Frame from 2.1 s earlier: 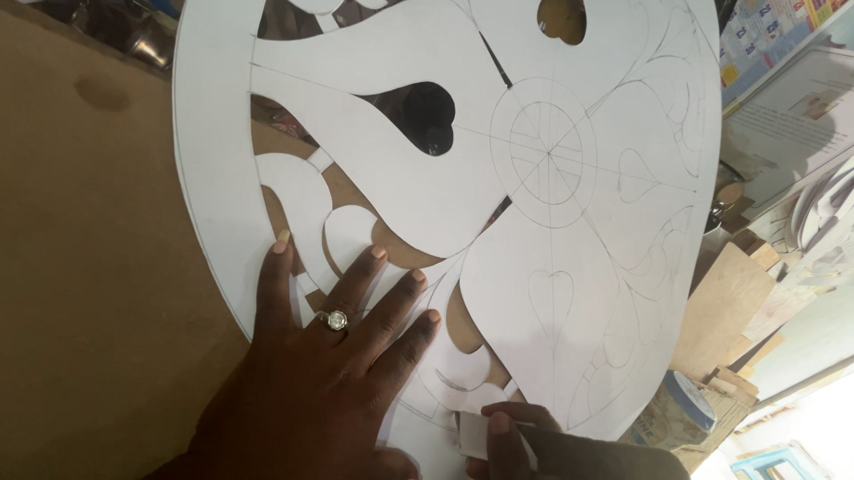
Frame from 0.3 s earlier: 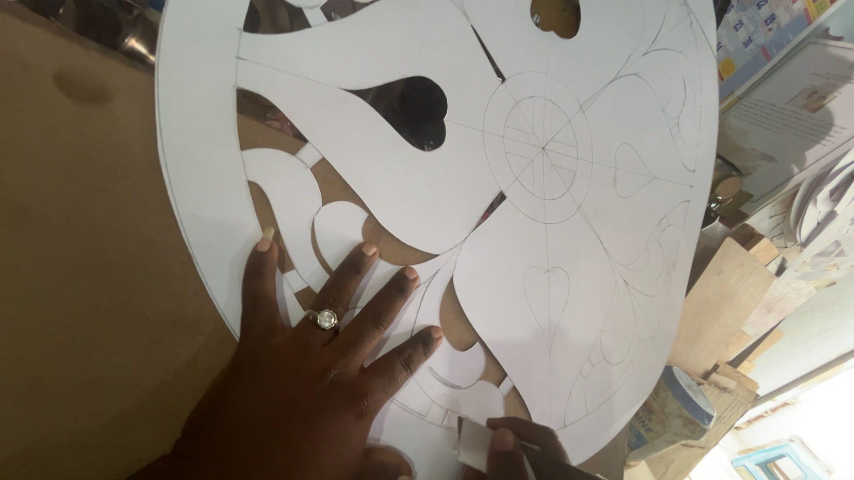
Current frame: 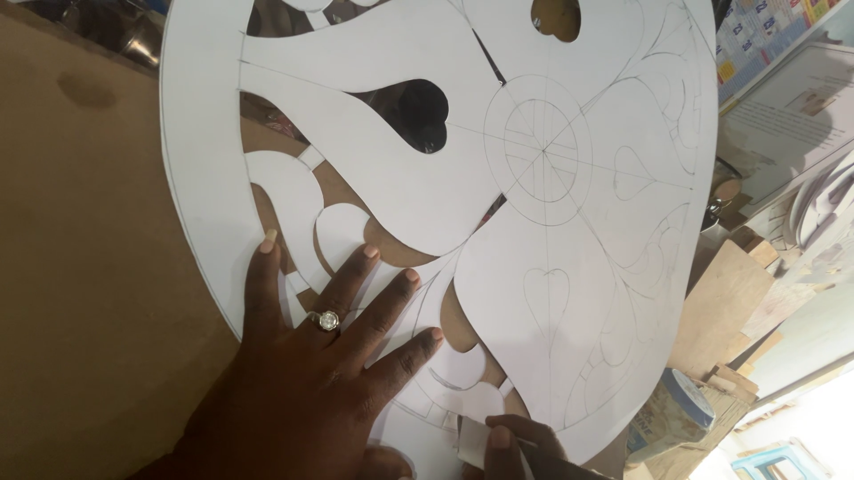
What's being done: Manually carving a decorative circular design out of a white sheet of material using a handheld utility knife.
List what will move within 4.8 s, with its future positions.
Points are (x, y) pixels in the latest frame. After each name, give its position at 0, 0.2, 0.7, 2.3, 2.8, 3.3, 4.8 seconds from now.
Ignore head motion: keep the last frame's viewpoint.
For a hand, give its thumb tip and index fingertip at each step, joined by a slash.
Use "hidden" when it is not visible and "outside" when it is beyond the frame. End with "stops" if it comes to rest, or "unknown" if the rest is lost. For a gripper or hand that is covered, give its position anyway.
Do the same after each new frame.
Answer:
white circular sheet with cut-out design: (507, 173) (506, 173) (505, 177) (507, 177) (548, 231) (559, 253) (552, 252)
flat metal knife with white-wrapped grip: (540, 463) (541, 462) (542, 463) hidden hidden (559, 461) (556, 393)
left hand: (424, 477)/(427, 343) (427, 475)/(426, 345) (427, 477)/(425, 346) outside/(415, 332) outside/(404, 315) outside/(397, 323) (369, 479)/(396, 321)

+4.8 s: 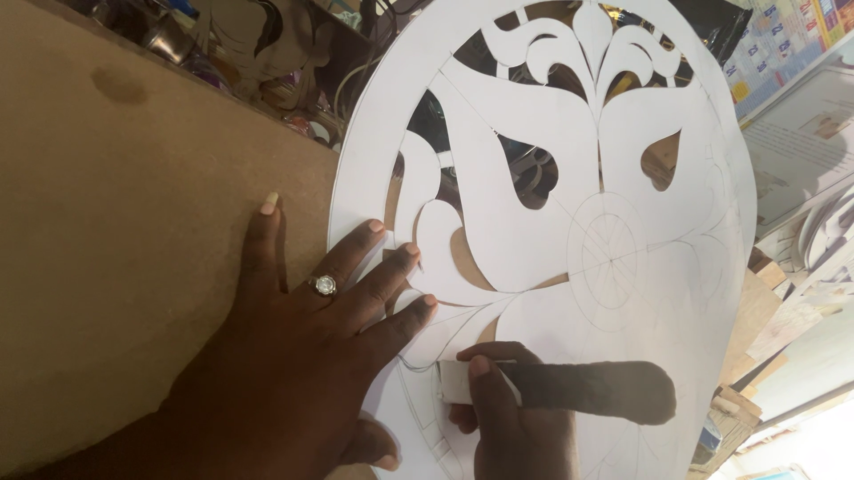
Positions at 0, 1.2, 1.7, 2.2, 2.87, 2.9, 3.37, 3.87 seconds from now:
white circular sheet with cut-out design: (567, 256) (557, 257) (554, 260) (550, 262) (553, 261) stops
flat metal knife with white-wrapped grip: (558, 387) (556, 395) (558, 399) (556, 403) (558, 411) (558, 413) (556, 417) (561, 431)
right hand: (477, 349)/(464, 365) (468, 360)/(462, 373) (470, 374)/(465, 383) (470, 386)/(462, 391) (469, 404)/(464, 403) (469, 404)/(464, 403) (473, 417)/(468, 416) (473, 436)/(474, 434)

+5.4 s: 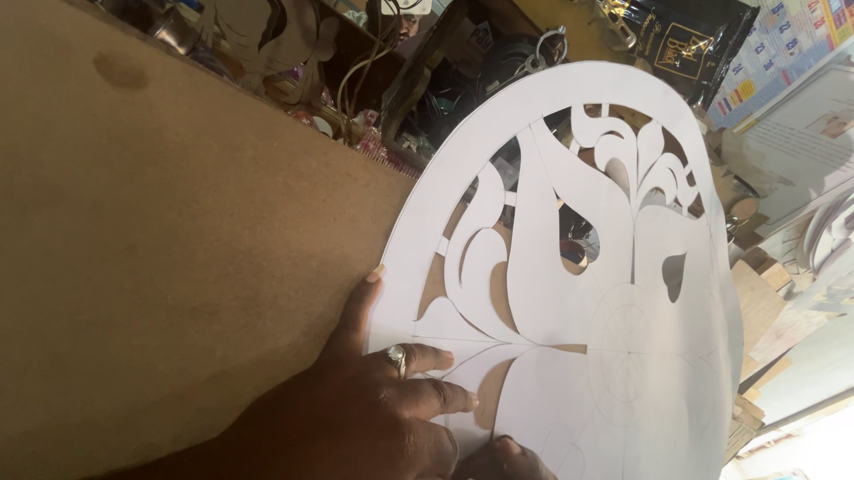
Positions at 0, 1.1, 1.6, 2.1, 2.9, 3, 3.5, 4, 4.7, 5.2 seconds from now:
flat metal knife with white-wrapped grip: hidden hidden hidden (546, 441) (558, 398) (557, 396) (558, 394) (549, 363) (545, 374) (544, 398)
left hand: (449, 473)/(419, 478) (463, 471)/(438, 465) (440, 450)/(444, 380) (404, 467)/(419, 309) (422, 441)/(417, 299) (423, 436)/(416, 299) (419, 416)/(417, 298) (412, 450)/(409, 294) (408, 476)/(407, 295) (407, 477)/(403, 293)

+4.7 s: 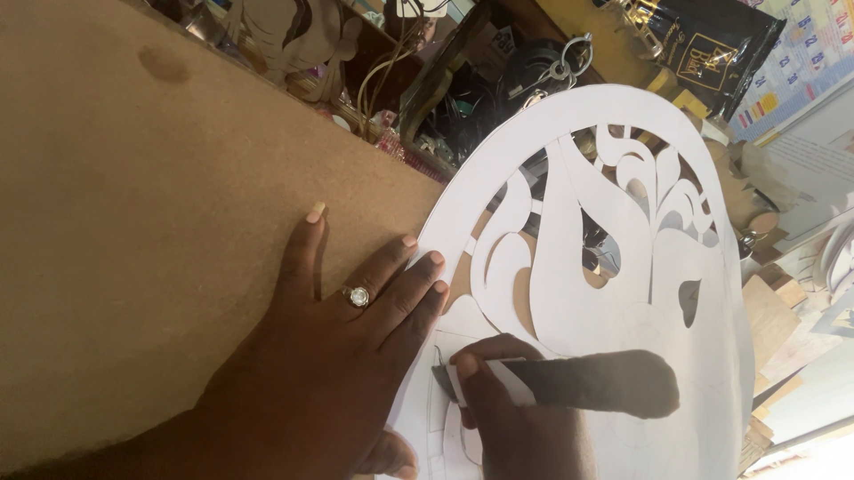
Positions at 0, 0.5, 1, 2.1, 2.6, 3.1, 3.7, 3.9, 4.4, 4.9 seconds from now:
white circular sheet with cut-out design: (600, 327) (596, 332) (597, 335) (597, 342) (570, 373) (567, 386) (566, 360) (567, 356) (579, 332) (574, 331)
flat metal knife with white-wrapped grip: (560, 381) (558, 407) (560, 435) (554, 478) (554, 467) (555, 456) (556, 394) (555, 393) (547, 369) (549, 371)
left hand: (418, 476)/(426, 293) (417, 477)/(422, 291) (417, 476)/(424, 289) (422, 470)/(424, 293) (394, 465)/(431, 302) (387, 471)/(443, 328) (387, 468)/(442, 325) (390, 469)/(440, 326) (391, 462)/(437, 318) (391, 463)/(440, 312)
right hand: (460, 348)/(461, 371) (459, 381)/(460, 386) (463, 414)/(467, 416) (461, 457)/(462, 454) unknown

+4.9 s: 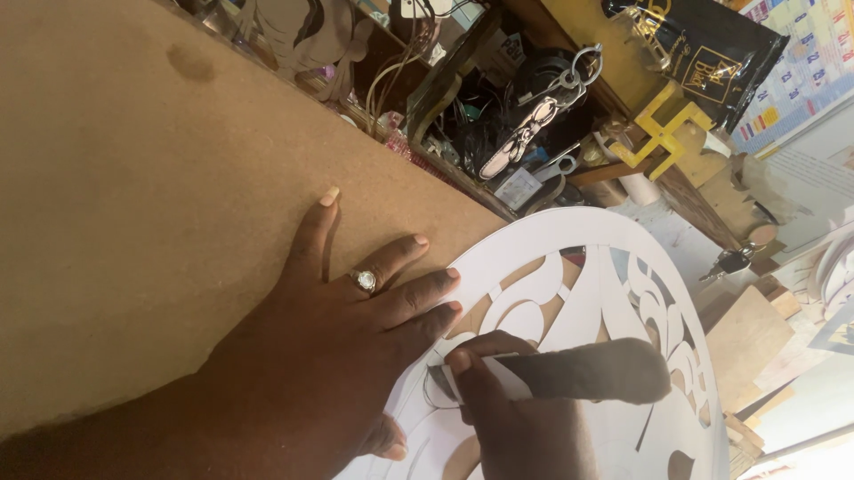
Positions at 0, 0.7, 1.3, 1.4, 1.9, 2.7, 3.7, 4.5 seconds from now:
white circular sheet with cut-out design: (580, 333) (577, 347) (574, 353) (574, 353) (571, 360) (574, 362) (577, 360) (569, 355)
flat metal knife with white-wrapped grip: (554, 373) (555, 387) (556, 395) (557, 396) (555, 403) (549, 418) (560, 401) (586, 426)
left hand: (395, 458)/(447, 311) (397, 454)/(449, 310) (398, 456)/(451, 309) (399, 456)/(450, 310) (399, 454)/(450, 311) (399, 449)/(447, 308) (393, 466)/(445, 321) (423, 477)/(407, 445)
right hand: (455, 359)/(460, 364) (457, 354)/(456, 369) (456, 351)/(460, 373) (458, 358)/(459, 377) (457, 380)/(459, 380) (461, 411)/(458, 397) (474, 427)/(470, 405) (546, 419)/(508, 402)

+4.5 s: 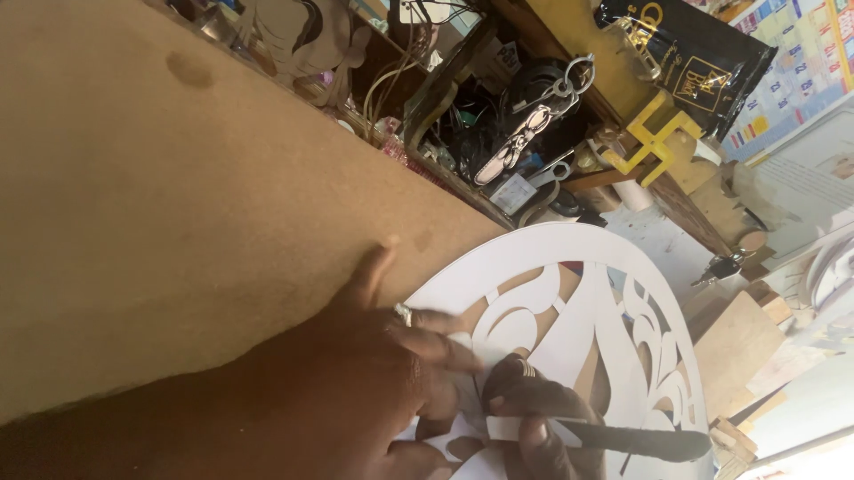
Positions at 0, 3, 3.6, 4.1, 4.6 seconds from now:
white circular sheet with cut-out design: (571, 367) (673, 325) (585, 256) (571, 254) (559, 246)
flat metal knife with white-wrapped grip: (587, 436) hidden hidden (575, 474) (573, 449)
left hand: outside/(410, 456) (414, 462)/(386, 442) outside/(466, 398) (427, 477)/(463, 404) (424, 473)/(447, 405)

